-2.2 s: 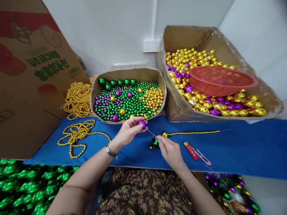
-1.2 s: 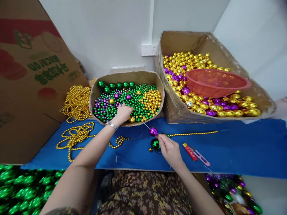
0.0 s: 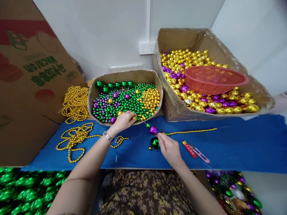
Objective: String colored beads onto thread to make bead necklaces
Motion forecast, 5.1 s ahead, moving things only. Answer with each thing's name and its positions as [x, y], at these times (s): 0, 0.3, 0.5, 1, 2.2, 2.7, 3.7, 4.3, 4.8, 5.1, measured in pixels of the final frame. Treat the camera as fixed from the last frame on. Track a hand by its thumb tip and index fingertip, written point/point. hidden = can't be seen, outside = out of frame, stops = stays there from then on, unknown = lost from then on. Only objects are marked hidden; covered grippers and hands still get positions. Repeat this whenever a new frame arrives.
large purple bead: [153, 130] [151, 131] [153, 130] [151, 131] [150, 133] [152, 135] stops
small green bead: [148, 125] [146, 127] [148, 126] [145, 127] [145, 128] [147, 130] [145, 132] [149, 131] [146, 130] [146, 130]
large gold bead: [135, 118] [135, 115] [135, 115] [137, 121] [136, 123] [137, 125] [138, 126] [144, 125] [141, 126] [139, 126]
small purple bead: hidden hidden hidden hidden hidden hidden hidden hidden [122, 104] [128, 118]
long needle with thread: [149, 127] [147, 127] [149, 127] [147, 128] [147, 130] [148, 131] [146, 133] [148, 129] [145, 130] [145, 129]
left hand: [136, 118]/[137, 116] [136, 116]/[137, 111] [134, 114]/[137, 111] [136, 118]/[139, 114] [139, 124]/[137, 118] [141, 129]/[136, 120] [142, 130]/[138, 123] [117, 105]/[119, 104] [121, 104]/[123, 102] [127, 116]/[129, 113]
right hand: [159, 137]/[155, 135] [158, 138]/[153, 135] [159, 137]/[154, 134] [158, 137]/[153, 135] [157, 138]/[154, 135] [157, 139]/[154, 137] [154, 140]/[152, 138] [156, 137]/[155, 133] stops

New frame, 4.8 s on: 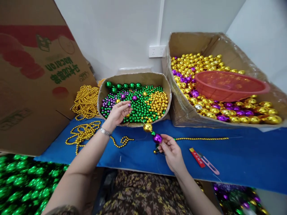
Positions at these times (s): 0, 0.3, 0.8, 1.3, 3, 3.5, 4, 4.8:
large purple bead: [157, 139] [157, 139] [157, 140] [151, 151] hidden hidden [150, 130] [151, 129]
large gold bead: [148, 128] [146, 128] [146, 130] [146, 146] hidden hidden hidden [146, 133]
small purple bead: [130, 105] [136, 119] [136, 122] [143, 143] hidden hidden hidden [148, 138]
long needle with thread: [152, 133] [151, 132] [151, 133] [148, 148] hidden hidden hidden [186, 122]
left hand: [129, 105]/[131, 103] [135, 117]/[137, 114] [136, 121]/[138, 119] [142, 140]/[141, 139] [162, 146]/[163, 145] [153, 154]/[155, 154] [151, 144]/[155, 139] [134, 132]/[137, 129]
right hand: [162, 141]/[160, 136] [163, 141]/[161, 135] [163, 143]/[161, 137] [159, 151]/[154, 144] [245, 133]/[227, 138] unknown

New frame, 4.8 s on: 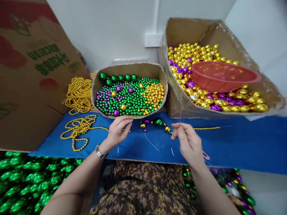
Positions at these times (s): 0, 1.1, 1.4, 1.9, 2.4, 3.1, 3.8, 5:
large green bead: [103, 76] [125, 85] [134, 103] [137, 109] [146, 122] [156, 125] stops
long needle with thread: [181, 110] [147, 116] [147, 117] [151, 123] [154, 130] [153, 122] [154, 119] [152, 121]
left hand: [130, 123]/[133, 120] [122, 81]/[125, 80] [132, 103]/[134, 96] [141, 116]/[139, 104] [148, 127]/[143, 111] [140, 111]/[143, 110] [147, 111]/[149, 110] [142, 107]/[144, 106]
right hand: [179, 128]/[173, 124] [155, 125]/[150, 122] [158, 129]/[154, 125] [161, 133]/[156, 129] [159, 135]/[155, 132] [163, 134]/[159, 133] stops

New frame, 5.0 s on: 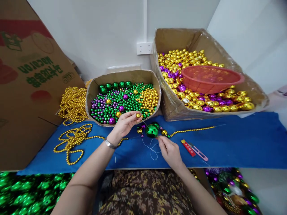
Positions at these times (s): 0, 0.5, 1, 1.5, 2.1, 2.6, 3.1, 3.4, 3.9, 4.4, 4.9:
large green bead: [152, 131] [150, 133] [149, 135] [152, 144] [152, 148] [146, 144] [139, 140] [135, 137] stops
small gold bead: [138, 115] [138, 120] [137, 122] [149, 143] hidden hidden hidden [144, 139] stops
large purple bead: [122, 109] [122, 109] [122, 109] [122, 109] [122, 109] [122, 109] [122, 109] [122, 109] [123, 107] [129, 116] [126, 118]
long needle with thread: [148, 127] [147, 129] [146, 132] [152, 140] [157, 128] [215, 95] [231, 115] [175, 113] [147, 123] [145, 131] [141, 135]
left hand: [137, 114]/[139, 112] [137, 118]/[137, 117] [136, 122]/[136, 120] [146, 139]/[146, 139] [159, 154]/[159, 143] [156, 151]/[161, 145] [144, 144]/[147, 135] [115, 106]/[115, 105] [127, 108]/[126, 104] [126, 113]/[128, 110] [123, 114]/[127, 115]
right hand: [160, 140]/[156, 138] [158, 142]/[155, 140] [158, 143]/[154, 141] [160, 144]/[157, 140] [157, 141]/[152, 139] [188, 128]/[183, 125] [212, 125]/[208, 119] [172, 132]/[168, 126] [157, 140]/[152, 132] [155, 143]/[149, 136] [152, 147]/[146, 140]

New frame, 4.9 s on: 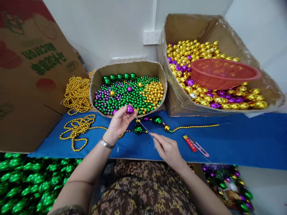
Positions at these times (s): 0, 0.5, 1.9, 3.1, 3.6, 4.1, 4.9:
large purple bead: [130, 110] [132, 112] [136, 120] [151, 127] stops
small green bead: hidden hidden hidden hidden [134, 107] [138, 109] [146, 122]
large gold bead: [123, 106] [123, 106] [123, 106] [123, 106] [123, 106] [127, 106] [134, 107]
left hand: [127, 106]/[130, 107] [129, 108]/[131, 109] [139, 122]/[137, 114] [131, 105]/[133, 104] [134, 103]/[135, 104] [139, 111]/[139, 110] [131, 103]/[134, 103]

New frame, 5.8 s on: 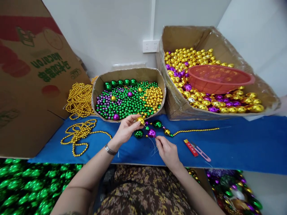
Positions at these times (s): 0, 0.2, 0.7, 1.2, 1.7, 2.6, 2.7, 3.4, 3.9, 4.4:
large gold bead: [141, 121] [140, 122] [140, 122] [141, 124] [139, 124] [139, 124] [139, 124] [139, 125] [141, 127] [144, 128]
left hand: [140, 121]/[141, 116] [140, 122]/[141, 117] [140, 123]/[140, 118] [141, 126]/[141, 119] [139, 125]/[140, 118] [139, 124]/[140, 118] [139, 124]/[140, 118] [141, 127]/[142, 119] [142, 129]/[143, 120] [136, 119]/[141, 115]

